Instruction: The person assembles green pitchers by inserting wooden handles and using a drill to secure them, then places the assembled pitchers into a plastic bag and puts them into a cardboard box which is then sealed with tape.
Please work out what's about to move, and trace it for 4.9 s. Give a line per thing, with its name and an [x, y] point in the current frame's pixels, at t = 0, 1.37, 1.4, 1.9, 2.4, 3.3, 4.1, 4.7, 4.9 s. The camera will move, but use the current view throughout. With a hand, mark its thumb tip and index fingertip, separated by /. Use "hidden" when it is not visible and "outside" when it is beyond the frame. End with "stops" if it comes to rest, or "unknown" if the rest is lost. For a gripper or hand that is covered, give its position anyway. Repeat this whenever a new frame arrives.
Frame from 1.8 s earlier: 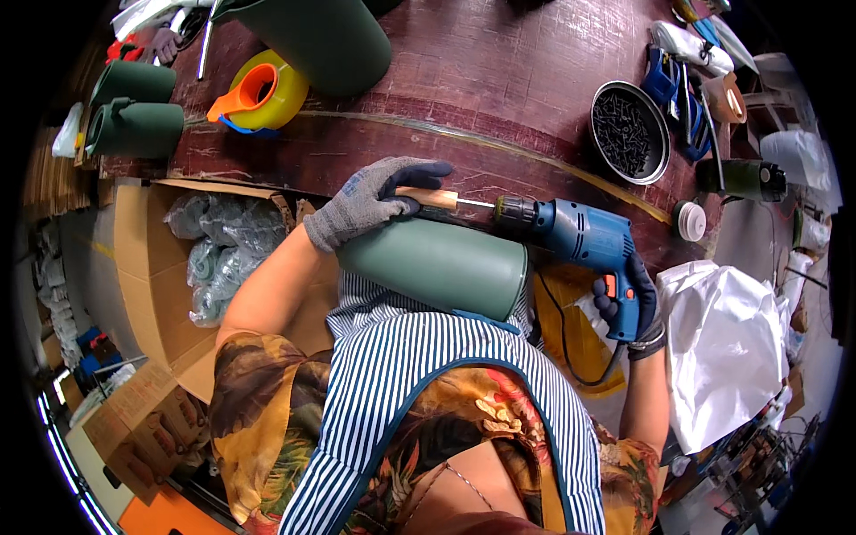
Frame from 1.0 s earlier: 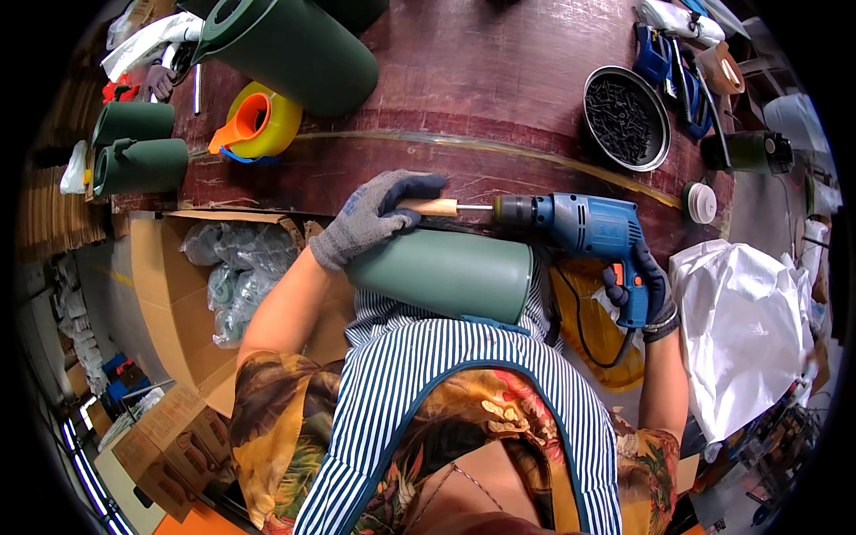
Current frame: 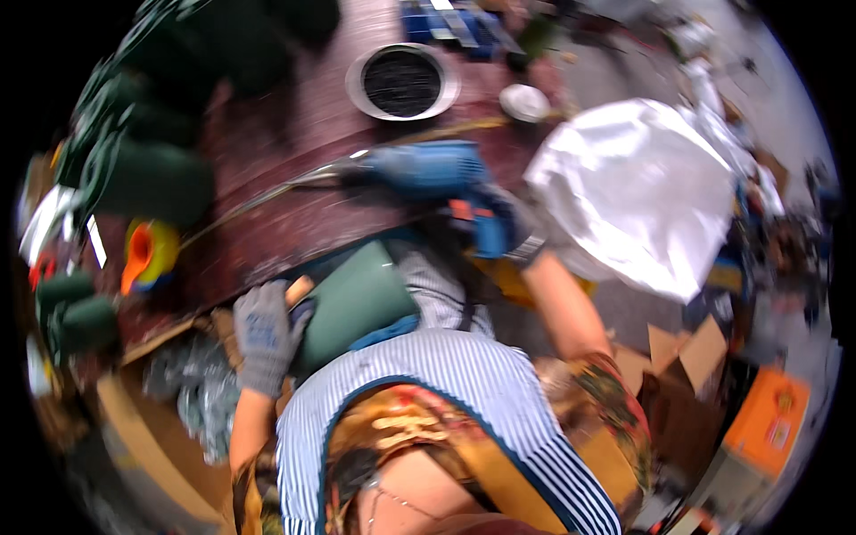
blue electric drill: [428, 170] [393, 154] stops
green pitcher with wooden handle: [348, 302] [246, 221] [246, 221] [246, 221] [246, 221] [241, 531] hidden hidden hidden
green pitcher with wooden handle: hidden [240, 28] [240, 28] [240, 28] [240, 28] [240, 28] [240, 28] [248, 22] [219, 60]
clear plastic bag: hidden [590, 193] [604, 200] [328, 478] [255, 185] [242, 527] hidden hidden hidden
left hand: [306, 308]/[288, 287] [514, 166]/[505, 137] [534, 183]/[520, 135] [231, 481]/[241, 469] [210, 220]/[197, 205] [251, 502]/[247, 503] [117, 174]/[73, 148] [143, 152]/[98, 113] [148, 76]/[151, 72]
right hand: [483, 187]/[459, 186] [611, 234]/[630, 200] [620, 234]/[636, 204] [506, 422]/[402, 388] [354, 204]/[353, 192] [266, 319]/[259, 312] [452, 205]/[458, 177] [255, 2]/outside [243, 73]/[229, 68]

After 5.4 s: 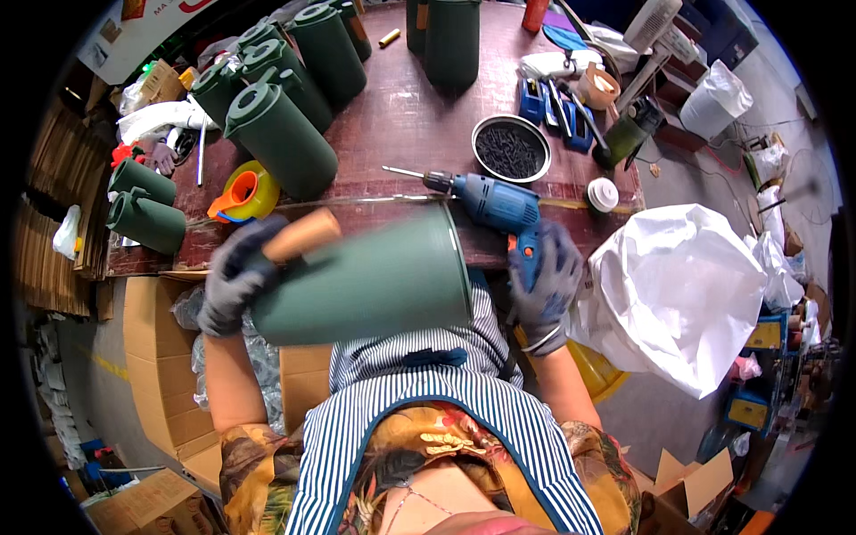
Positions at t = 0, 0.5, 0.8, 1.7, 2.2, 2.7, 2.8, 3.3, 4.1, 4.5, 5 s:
blue electric drill: [498, 205] [498, 235] [500, 241] [515, 251] [512, 248] [513, 245] [520, 249] [547, 269] [520, 255] stops
green pitcher with wooden handle: [364, 281] [414, 302] [414, 302] [414, 302] [414, 302] [414, 302] [414, 302] [395, 302] stops
small black screw: hidden hidden hidden [391, 208] [392, 204] [388, 198] [388, 200] [421, 254] hidden hidden hidden
left hand: [280, 268]/[287, 219] [397, 232]/[405, 207] [513, 152]/[501, 131] [376, 193]/[381, 198] [383, 196]/[387, 199] [382, 193]/[379, 196] [382, 217]/[374, 204] [375, 261]/[383, 234] [372, 255]/[380, 240] [375, 265]/[383, 231] [374, 264]/[382, 237]
right hand: [505, 261]/[532, 228] [505, 294]/[551, 260] [504, 298]/[547, 262] [527, 312]/[554, 276] [526, 309]/[553, 276] [557, 277]/[530, 283] [565, 280]/[538, 286] [597, 289]/[567, 297] [570, 268]/[549, 279] [566, 258]/[542, 281] [565, 260]/[543, 278]

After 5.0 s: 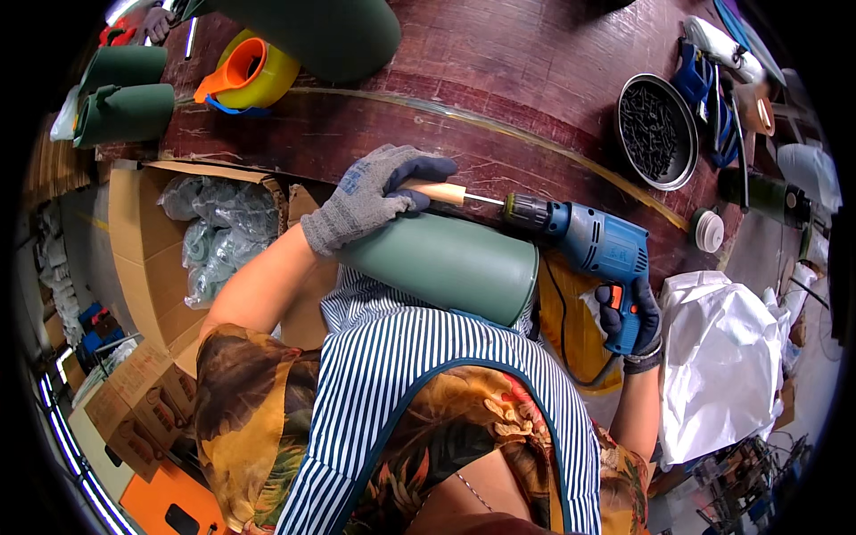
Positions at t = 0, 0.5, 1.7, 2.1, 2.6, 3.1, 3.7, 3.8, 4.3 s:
blue electric drill: [603, 243] [603, 244] [611, 237] [605, 228] [605, 186] [610, 177] stops
green pitcher with wooden handle: [439, 263] [439, 263] [451, 287] [433, 301] [474, 308] [413, 171] [394, 210] stops
clear plastic bag: hidden hidden hidden hidden hidden hidden [648, 336] [636, 332] [484, 456]
left hand: [423, 203]/[443, 165] [421, 204]/[442, 165] [435, 240]/[426, 207] [428, 257]/[412, 228] [419, 261]/[434, 224] [489, 121]/[511, 106] [621, 307]/[637, 276] [601, 297]/[618, 268] [432, 509]/[513, 483]
right hand: [644, 277]/[612, 279] [639, 277]/[608, 278] [632, 285]/[609, 271] [632, 276]/[607, 262] [618, 234]/[646, 235] [704, 424]/[711, 423] [640, 465]/[673, 443] [667, 461]/[703, 441] [611, 400]/[633, 401]

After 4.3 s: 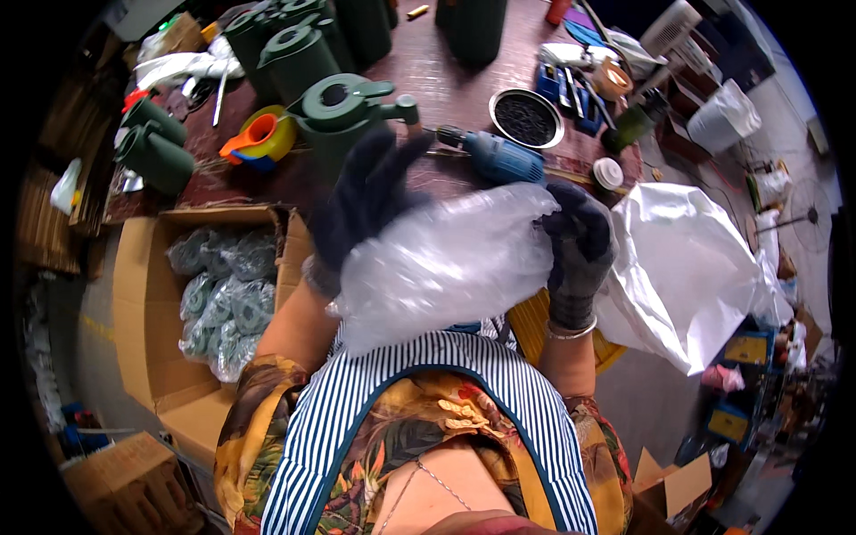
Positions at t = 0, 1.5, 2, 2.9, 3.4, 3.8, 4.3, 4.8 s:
green pitcher with wooden handle: [348, 127] [348, 127] [268, 273] [233, 381] hidden hidden hidden hidden
green pitcher with wooden handle: [302, 62] [302, 62] [302, 62] [302, 62] [302, 62] [328, 47] outside [417, 273]
clear plastic bag: [444, 265] [384, 154] [308, 253] [236, 380] hidden hidden hidden hidden
left hand: [406, 293]/[458, 221] [326, 183]/[319, 167] [374, 179]/[368, 170] [238, 366]/[235, 359] [210, 167]/[199, 139] [335, 7]/[308, 0] [352, 33]/outside [344, 294]/[350, 227]
right hand: [535, 223]/[543, 202] [426, 178]/[423, 166] [400, 175]/[390, 169] [362, 241]/[353, 233] [446, 235]/[444, 214] [490, 215]/[490, 191] [503, 196]/[510, 166] [414, 224]/[410, 196]

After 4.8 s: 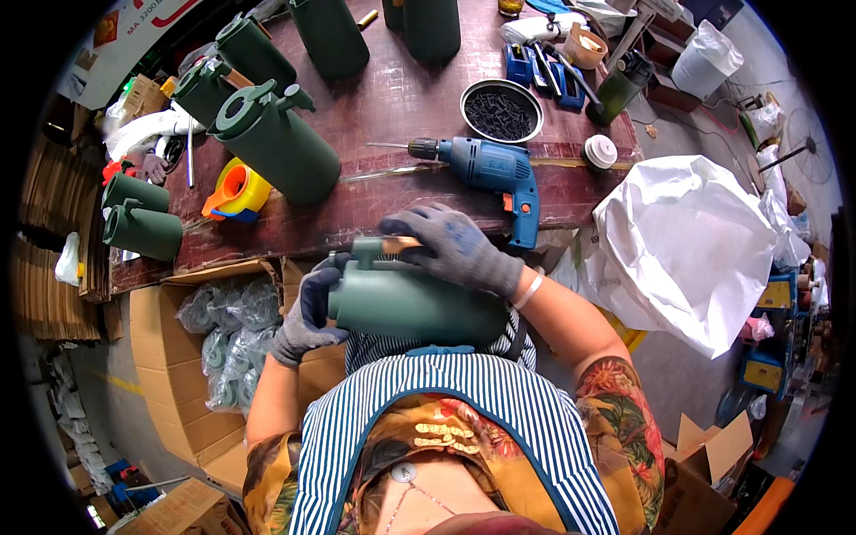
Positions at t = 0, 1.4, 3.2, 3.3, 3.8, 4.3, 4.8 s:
blue electric drill: [488, 165] [499, 202] [515, 205] [515, 205] [536, 214] [551, 228] [541, 224]
green pitcher with wooden handle: [417, 300] [409, 283] [409, 283] [409, 283] [409, 284] [397, 286] [393, 284]
small black screw: hidden hidden hidden hidden [405, 177] [415, 230] [410, 236]
left hand: [348, 338]/[340, 269] [509, 133]/[501, 115] [379, 163]/[385, 166] [380, 163]/[385, 166] [376, 221]/[370, 200] [365, 238]/[370, 212] [359, 235]/[366, 214]
right hand: [401, 257]/[391, 228] [518, 264]/[554, 222] [546, 276]/[540, 255] [546, 272]/[541, 253] [586, 235]/[556, 244] [600, 238]/[574, 252] [591, 231]/[567, 244]

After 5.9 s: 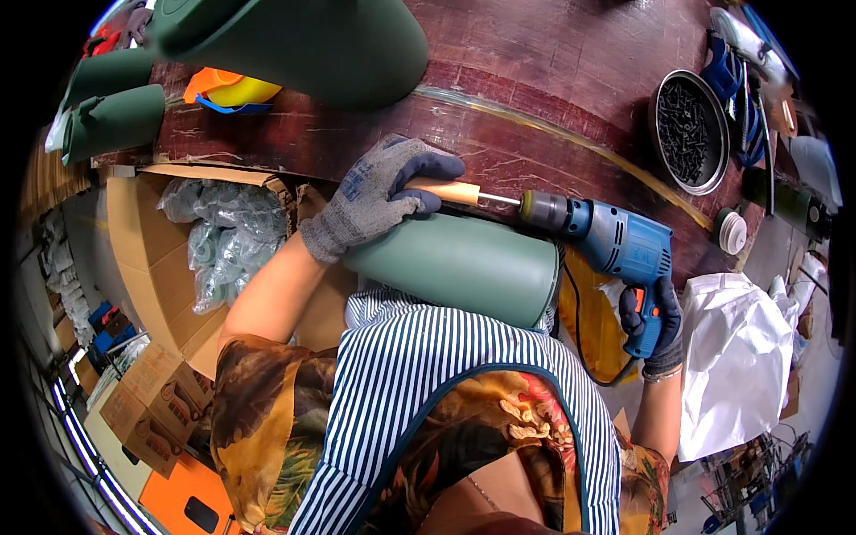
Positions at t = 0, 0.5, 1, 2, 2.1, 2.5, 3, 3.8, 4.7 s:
blue electric drill: [623, 243] [630, 244] [628, 166] [634, 150] stops
green pitcher with wooden handle: [452, 266] [451, 268] [476, 281] [489, 120] stops
clear plastic bag: hidden hidden hidden [735, 415] [698, 404] [707, 398] [623, 480] [354, 376] [461, 69]
left hand: [433, 205]/[450, 166] [435, 216]/[449, 154] [433, 245]/[438, 213] [615, 340]/[710, 330] [642, 402]/[722, 403] [666, 410]/[728, 354] [632, 494]/[662, 477] [208, 213]/[233, 145] [352, 144]/[336, 101]
right hand: [667, 277]/[629, 282] [667, 286]/[634, 276] [637, 221]/[645, 212] [712, 450]/[726, 440] [702, 440]/[715, 425] [727, 448]/[736, 424] [646, 470]/[744, 460] [519, 413]/[499, 359] [542, 144]/[550, 120]

